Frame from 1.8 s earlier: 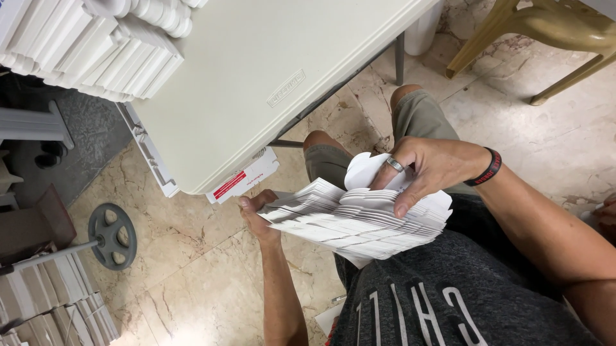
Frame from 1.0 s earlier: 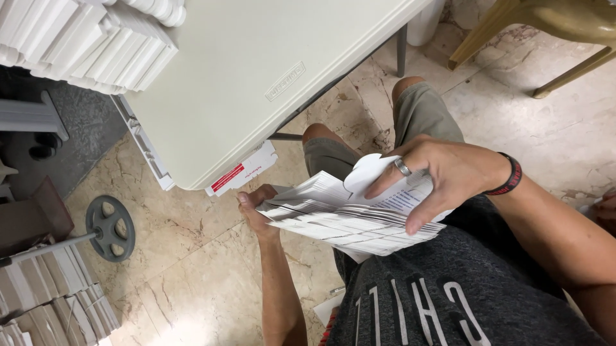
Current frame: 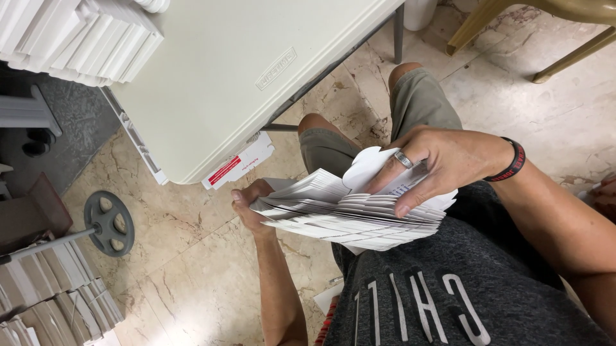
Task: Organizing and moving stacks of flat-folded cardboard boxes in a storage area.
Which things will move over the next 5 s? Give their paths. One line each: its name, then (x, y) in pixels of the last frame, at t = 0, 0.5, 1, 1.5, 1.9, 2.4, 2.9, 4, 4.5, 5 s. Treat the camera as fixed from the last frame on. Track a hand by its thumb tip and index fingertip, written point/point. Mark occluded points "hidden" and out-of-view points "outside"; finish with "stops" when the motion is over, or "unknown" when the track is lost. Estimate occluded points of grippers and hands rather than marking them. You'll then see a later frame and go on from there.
bundle of flat white burger box blanks: (352, 208) (350, 207) (351, 207) (353, 196) (367, 180) (364, 166) (364, 162) (358, 197) (298, 252) (354, 175)
flat white burger box blank with blue logo: hidden hidden hidden hidden hidden hidden hidden (354, 137) (248, 56) outside
left hand: (236, 193)/(257, 209) (238, 194)/(262, 206) (237, 198)/(262, 208) (239, 191)/(282, 189) (288, 150)/(306, 142) (357, 94)/(348, 88) (346, 89)/(363, 84) (284, 167)/(299, 176) (185, 276)/(231, 259) (348, 93)/(353, 96)
right hand: (401, 217)/(366, 193) (399, 219)/(368, 195) (404, 230)/(369, 193) (391, 167)/(372, 153) (402, 131)/(392, 115) (425, 119)/(410, 111) (430, 126)/(413, 128) (402, 154)/(372, 131) outside outside

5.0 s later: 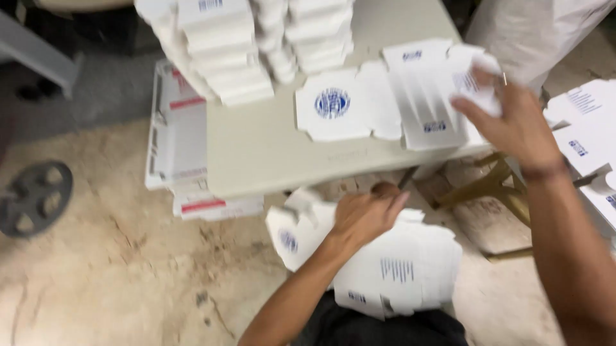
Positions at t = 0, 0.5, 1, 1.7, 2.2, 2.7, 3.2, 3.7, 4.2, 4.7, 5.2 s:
bundle of flat white burger box blanks: (371, 258) (365, 248) (368, 241) (380, 251) (384, 236) (274, 117) (273, 128) (272, 120) (271, 123) (311, 224) (362, 294)
flat white burger box blank with blue logo: (399, 98) (411, 107) stops
left hand: (394, 196)/(394, 200) (387, 221)/(384, 205) (300, 234)/(292, 225) (301, 265)/(286, 233) (288, 257)/(271, 235) (191, 169)/(159, 149) (205, 183)/(134, 161) (195, 178)/(147, 150) (199, 190)/(167, 161) (209, 302)/(189, 249) unknown
right hand: (460, 99)/(495, 80) (446, 225)/(450, 231) (413, 233)/(438, 223) (465, 271)/(472, 238) (472, 259)/(503, 232) (366, 95)/(370, 62) (364, 114)/(385, 38) (350, 94)/(374, 28) (343, 87)/(365, 63) (382, 121)/(392, 88) (373, 193)/(364, 206)

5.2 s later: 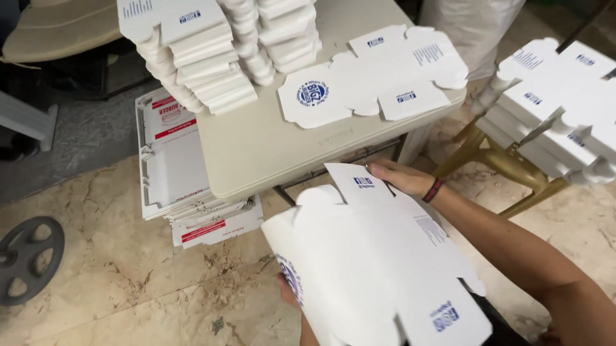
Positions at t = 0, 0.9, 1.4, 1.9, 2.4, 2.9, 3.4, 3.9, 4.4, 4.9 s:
bundle of flat white burger box blanks: (375, 259) (375, 244) (395, 246) (387, 244) (386, 245) (394, 239) (389, 256) (391, 257) (394, 253) (397, 257)
right hand: (366, 164)/(361, 181) (321, 213)/(343, 204) (314, 222)/(345, 213) (319, 221)/(345, 211) (381, 138)/(362, 161) (448, 216)/(428, 205) (452, 221)/(431, 227) (453, 225)/(440, 232) (443, 209)/(420, 216) (455, 233)/(418, 224)

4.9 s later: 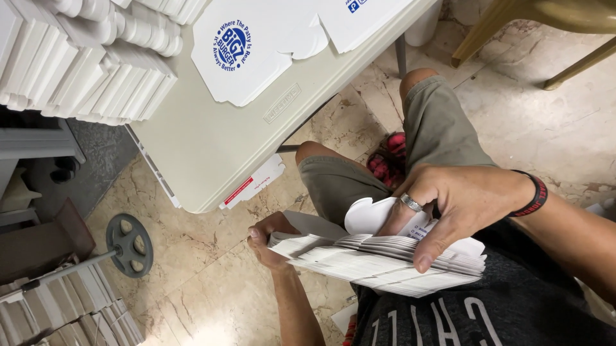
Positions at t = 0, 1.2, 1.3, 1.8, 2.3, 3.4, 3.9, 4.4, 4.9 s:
bundle of flat white burger box blanks: (380, 254) (359, 226) (358, 224) (362, 231) (366, 236) stops
left hand: (255, 235)/(273, 246) (244, 206)/(272, 215) (242, 202)/(269, 214) (243, 212)/(264, 229) (246, 223)/(265, 240) (250, 223)/(270, 235) (249, 222)/(272, 238) (249, 225)/(268, 237) (251, 220)/(267, 234)
right hand: (420, 275)/(378, 250) (379, 234)/(356, 215) (372, 222)/(352, 211) (384, 228)/(363, 220) (390, 236)/(374, 230) (394, 254)/(359, 228) (392, 245)/(361, 224) (385, 231)/(350, 205) (375, 263)/(349, 221)

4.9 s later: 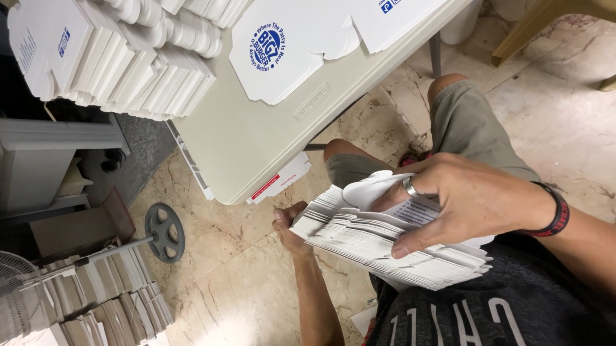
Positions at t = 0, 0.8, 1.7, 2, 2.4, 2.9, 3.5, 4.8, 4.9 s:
bundle of flat white burger box blanks: (391, 236) (391, 237) (392, 239) (393, 238) (391, 234) (391, 237) (384, 231) (381, 229) (379, 230)
left hand: (278, 212)/(293, 227) (278, 216)/(296, 228) (279, 216)/(305, 222) (279, 215)/(307, 215) (279, 214)/(305, 221) (280, 214)/(307, 211) (278, 208)/(305, 223) (278, 207)/(308, 216) (279, 207)/(309, 212)
right hand: (398, 258)/(374, 216) (409, 244)/(379, 216) (401, 254)/(367, 220) (404, 250)/(370, 222) (392, 201)/(356, 193) (399, 252)/(365, 212) (391, 204)/(360, 205) (386, 209)/(353, 198) (382, 243)/(350, 200)

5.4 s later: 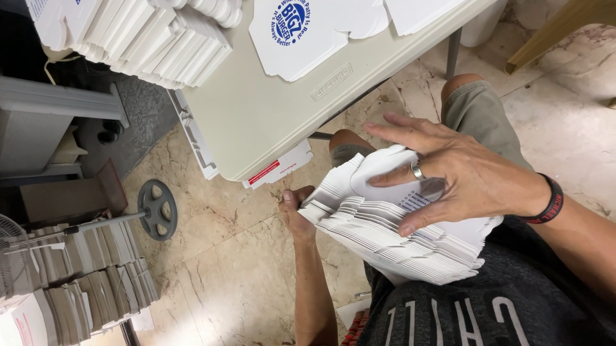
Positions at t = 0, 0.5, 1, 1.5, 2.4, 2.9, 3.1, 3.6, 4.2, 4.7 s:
left hand: (287, 190)/(307, 211) (288, 190)/(306, 211) (287, 190)/(303, 212) (289, 192)/(313, 208) (290, 193)/(313, 209) (290, 194)/(319, 199) (290, 191)/(312, 210) (290, 192)/(313, 211) (292, 196)/(318, 200) (292, 193)/(315, 209)
right hand: (405, 236)/(374, 189) (398, 208)/(368, 193) (402, 238)/(372, 195) (389, 205)/(359, 174) (401, 244)/(369, 199) (402, 237)/(369, 195) (388, 196)/(358, 185) (395, 249)/(370, 202) (401, 243)/(371, 199) (394, 236)/(365, 207)

